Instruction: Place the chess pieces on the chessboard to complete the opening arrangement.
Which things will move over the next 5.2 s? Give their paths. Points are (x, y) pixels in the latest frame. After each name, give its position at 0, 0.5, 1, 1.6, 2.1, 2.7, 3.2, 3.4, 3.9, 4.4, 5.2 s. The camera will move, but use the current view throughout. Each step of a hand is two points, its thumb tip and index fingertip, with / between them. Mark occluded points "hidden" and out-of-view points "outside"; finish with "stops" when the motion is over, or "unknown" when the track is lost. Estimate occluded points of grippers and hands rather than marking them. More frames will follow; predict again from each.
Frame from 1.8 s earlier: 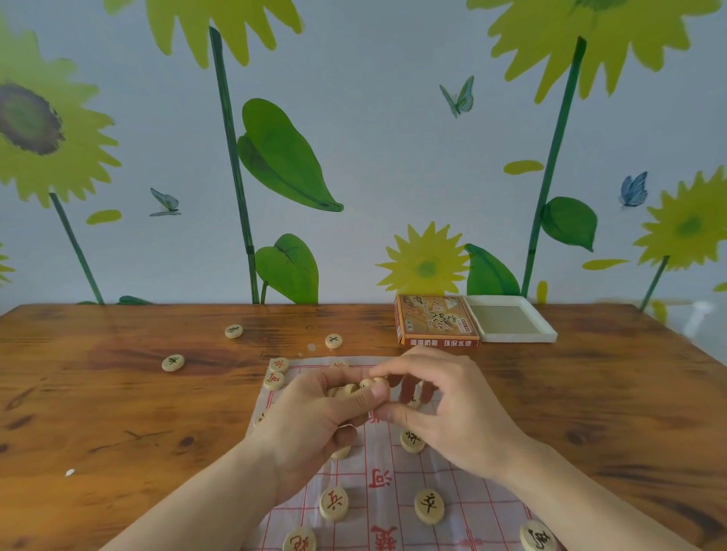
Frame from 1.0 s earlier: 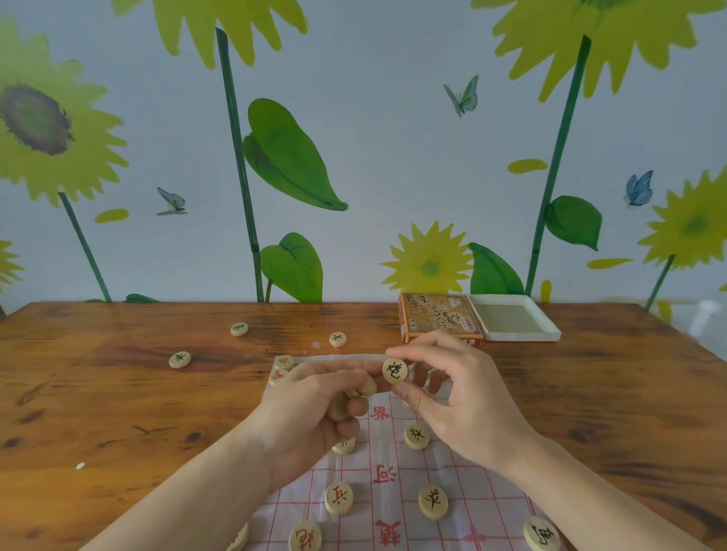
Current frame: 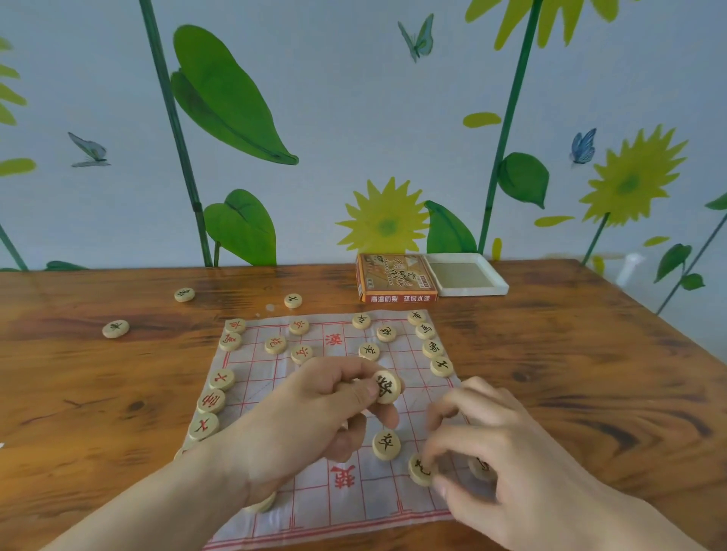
black general (将) chess piece: (385, 386) (419, 421) (438, 393) (452, 383) hidden hidden hidden (444, 386) stops
red soldier (兵) chess piece: hidden hidden hidden (399, 399) (401, 404) (419, 412) (368, 419) (319, 480) (298, 518) stops
left hand: (374, 381)/(394, 400) (414, 409)/(405, 448) (374, 423)/(404, 412) (397, 390)/(411, 398) (397, 398)/(395, 403) (336, 349)/(362, 388) (247, 406)/(271, 387) (226, 392)/(252, 397) (228, 402)/(232, 430) (229, 409)/(250, 432) (231, 412)/(253, 424)
right hand: (434, 484)/(430, 469) (420, 447)/(415, 404) (439, 421)/(448, 385) (458, 407)/(452, 391) (421, 438)/(416, 384) (425, 437)/(418, 396) (369, 453)/(363, 408) (323, 514)/(314, 468) (260, 465)/(253, 421) (248, 427)/(239, 409) (252, 445)/(254, 403)

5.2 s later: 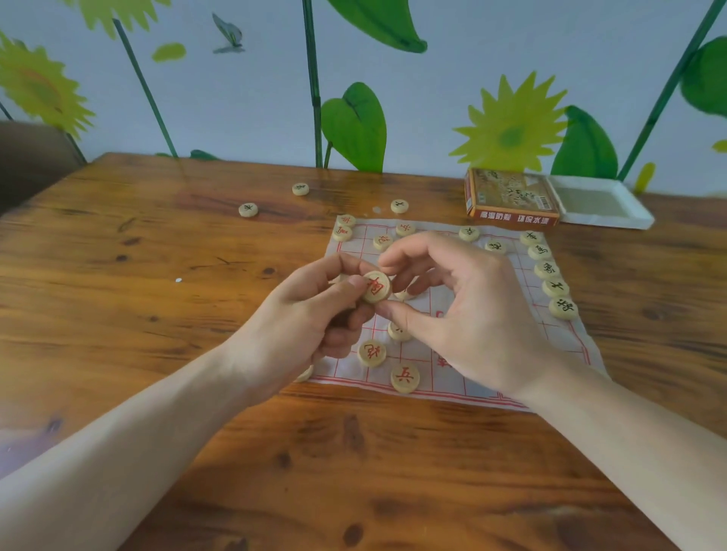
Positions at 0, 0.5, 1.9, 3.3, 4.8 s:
red elephant (相) chess piece: (375, 286) (382, 278) (339, 242) stops
black advisor (士) chess piece: (399, 206) (399, 206) (399, 206) (399, 206) (486, 243)
black elephant (象) chess piece: (300, 189) (300, 189) (300, 189) (300, 189) (485, 228)
black chariot (車) chess piece: (248, 209) (248, 209) (248, 209) hidden (480, 222)
left hand: (359, 277)/(378, 291) (356, 274)/(363, 307) (281, 216)/(287, 238) (286, 174)/(284, 171) (511, 234)/(509, 236)
right hand: (376, 307)/(382, 271) (386, 303)/(390, 268) (356, 245)/(338, 246) (492, 259)/(472, 255) (486, 262)/(502, 222)

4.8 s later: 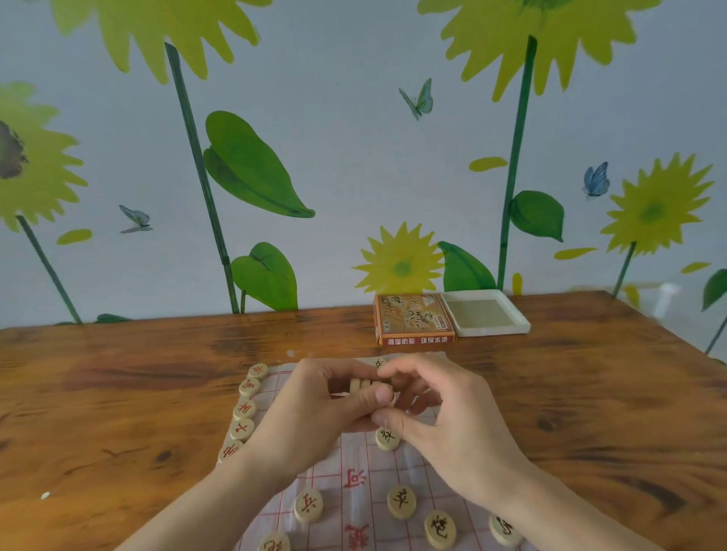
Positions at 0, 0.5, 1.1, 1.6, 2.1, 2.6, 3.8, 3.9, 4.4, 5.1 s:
black advisor (士) chess piece: (382, 387) (400, 383) (437, 385) (475, 451) (479, 456) (485, 463) stops
black elephant (象) chess piece: (367, 386) (369, 387) (359, 378) (373, 390) hidden hidden (490, 436) (490, 461) (496, 494) (493, 500)
black chariot (車) chess piece: (356, 387) (359, 396) (353, 394) (371, 412) hidden hidden (404, 433) (409, 435) (421, 421) (450, 455)
black soldier (卒) chess piece: hidden hidden hidden hidden hidden hidden (393, 445) (396, 446) (402, 446) (409, 456)
left hand: (389, 389)/(393, 386) (364, 376)/(386, 376) (357, 349)/(386, 380) (389, 357)/(384, 406) (421, 398)/(441, 418) (464, 429)/(470, 434) (408, 442)/(426, 424) (412, 433)/(434, 427) (422, 405)/(443, 433) (456, 487)/(472, 479)
right hand: (375, 420)/(379, 380) (394, 411)/(403, 384) (437, 410)/(444, 378) (466, 464)/(472, 454) (465, 460)/(460, 426) (430, 482)/(433, 425) (500, 461)/(492, 441) (501, 485)/(490, 464) (500, 483)/(481, 486) (454, 483)/(436, 430)

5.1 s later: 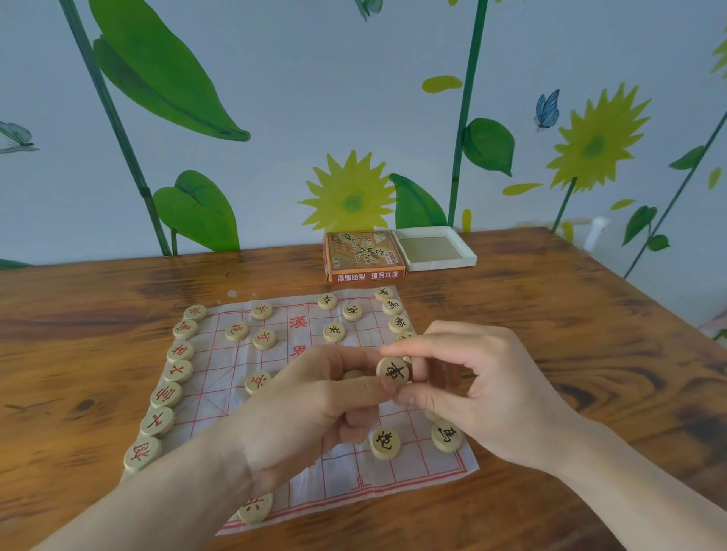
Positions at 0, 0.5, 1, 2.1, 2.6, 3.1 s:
black chariot (車) chess piece: (393, 371) (401, 367) (449, 429) (462, 470) stops
black soldier (卒) chess piece: (354, 378) hidden hidden (382, 374) (364, 479) (367, 479)
left hand: (399, 400)/(415, 393) (337, 347)/(367, 327) (312, 310)/(306, 294) (387, 399)/(397, 370) (273, 382)/(307, 361) (248, 375)/(258, 377)
right hand: (398, 398)/(381, 351) (403, 392)/(388, 355) (459, 456)/(440, 427) (397, 396)/(368, 360) (355, 519)/(342, 465) (371, 462)/(364, 435)

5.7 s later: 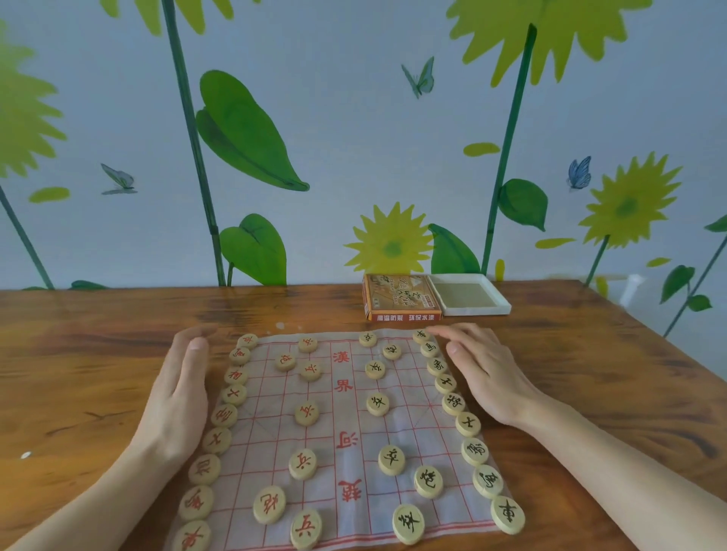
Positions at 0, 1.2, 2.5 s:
left hand: (196, 336)/(224, 324) (183, 315)/(226, 317) (202, 308)/(232, 309)
right hand: (455, 340)/(428, 331) (457, 342)/(436, 337) (420, 332)/(404, 319)

